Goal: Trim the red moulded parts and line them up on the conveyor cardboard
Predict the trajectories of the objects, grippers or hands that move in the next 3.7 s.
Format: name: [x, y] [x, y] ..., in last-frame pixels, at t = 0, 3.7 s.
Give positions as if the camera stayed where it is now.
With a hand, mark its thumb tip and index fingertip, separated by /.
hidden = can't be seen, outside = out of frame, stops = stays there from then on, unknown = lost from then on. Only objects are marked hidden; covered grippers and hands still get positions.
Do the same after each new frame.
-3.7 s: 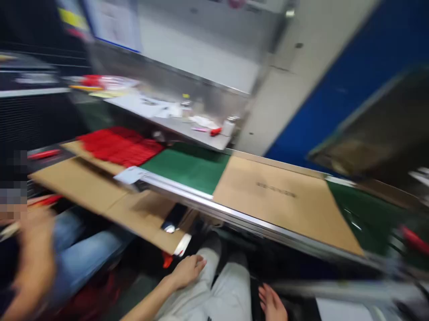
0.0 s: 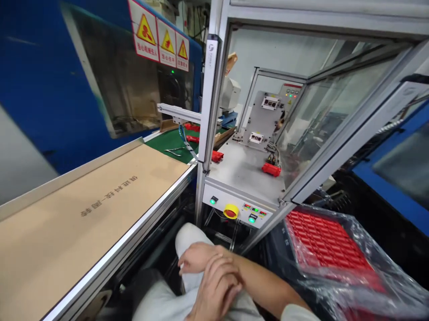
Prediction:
left hand: [236, 288]/[238, 286] [201, 236]/[198, 239]
right hand: [178, 270]/[180, 266] [252, 127]/[246, 130]

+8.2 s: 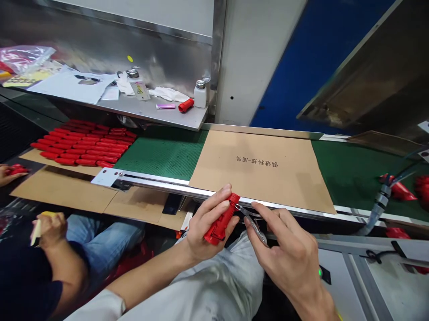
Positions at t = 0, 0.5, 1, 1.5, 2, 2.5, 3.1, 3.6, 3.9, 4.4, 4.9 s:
red moulded cylindrical part: [223, 219] [220, 218] [225, 225] [227, 224] [231, 228] [234, 227] [231, 224] [235, 229] [235, 230] [233, 223] [235, 218]
metal cutting nippers: [253, 223] [251, 220] [261, 227] [264, 228] [262, 227] [261, 227] [277, 230] [267, 229] [267, 229] [297, 233] [285, 243]
left hand: [233, 219]/[230, 203] [232, 217]/[228, 200] [239, 229]/[234, 204] [238, 227]/[238, 205] [242, 227]/[244, 210] [242, 223]/[246, 211] [241, 224]/[243, 205] [244, 228]/[248, 210] [244, 229]/[249, 211] [244, 226]/[242, 209] [238, 224]/[248, 216]
right hand: [252, 220]/[254, 203] [254, 216]/[252, 201] [260, 222]/[259, 217] [266, 226]/[272, 204] [265, 226]/[268, 205] [263, 226]/[264, 208] [265, 226]/[270, 207] [268, 228]/[270, 207] [270, 229]/[271, 209] [279, 232]/[277, 216] [262, 239]/[261, 236]

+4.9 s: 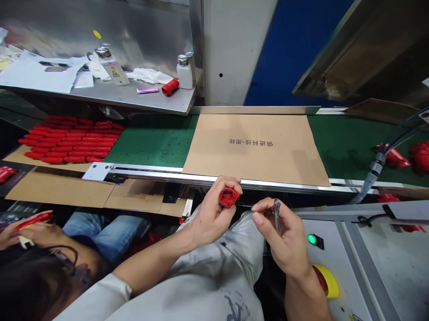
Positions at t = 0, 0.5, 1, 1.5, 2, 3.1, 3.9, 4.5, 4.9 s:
red moulded cylindrical part: [228, 197] [244, 210] [249, 210] [251, 213] [255, 222] [234, 225] [234, 227] stops
metal cutting nippers: [277, 215] [275, 207] [276, 208] [285, 222] [291, 236] [249, 229] [244, 229] stops
left hand: [232, 203]/[241, 194] [246, 211]/[249, 211] [245, 210]/[247, 209] [253, 218]/[256, 210] [267, 231]/[263, 224] [240, 228]/[247, 219] [238, 228]/[245, 221] [237, 227]/[243, 224] [235, 226]/[243, 219]
right hand: [254, 214]/[254, 212] [254, 209]/[250, 202] [252, 206]/[253, 203] [266, 217]/[273, 201] [277, 231]/[283, 219] [251, 230]/[247, 217] [247, 228]/[240, 214] stops

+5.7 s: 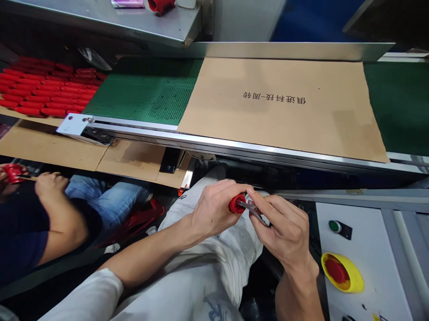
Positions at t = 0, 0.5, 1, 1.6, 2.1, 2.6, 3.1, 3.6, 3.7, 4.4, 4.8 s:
red moulded cylindrical part: [237, 203] [237, 205] [242, 203] [248, 202] [243, 213] [244, 236] [246, 264] [250, 275] [250, 276] [258, 282] [263, 279]
metal cutting nippers: [255, 210] [268, 211] [284, 211] [276, 212] [266, 215] [269, 239] [274, 266] [277, 280] [277, 280] [292, 278] [293, 280]
left hand: [238, 200]/[252, 193] [243, 204]/[255, 188] [249, 207]/[258, 183] [252, 206]/[253, 195] [244, 218]/[249, 204] [245, 244]/[245, 232] [244, 269]/[246, 259] [247, 281]/[254, 266] [246, 280]/[252, 267] [253, 295]/[266, 267] [262, 296]/[272, 260]
right hand: [255, 208]/[249, 191] [258, 210]/[257, 192] [264, 207]/[264, 197] [259, 208]/[264, 198] [248, 215]/[255, 203] [246, 235]/[258, 219] [248, 259]/[260, 240] [251, 269]/[263, 247] [250, 268]/[263, 247] [262, 267]/[277, 245] [263, 269]/[279, 248]

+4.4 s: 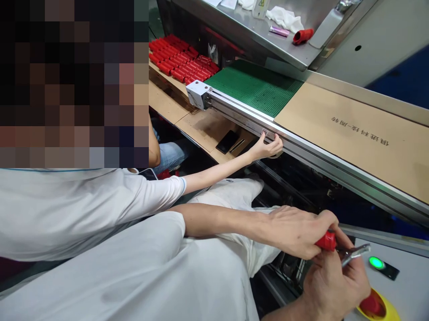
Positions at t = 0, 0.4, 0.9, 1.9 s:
red moulded cylindrical part: [326, 241] [328, 243] [327, 233] [324, 184]
metal cutting nippers: [354, 255] [356, 256] [368, 255] [368, 193]
left hand: [320, 247]/[338, 234] [327, 252]/[340, 234] [329, 241]/[332, 228] [323, 188]/[328, 181]
right hand: [323, 238]/[339, 231] [324, 240]/[342, 232] [335, 235]/[338, 229] [341, 188]/[338, 180]

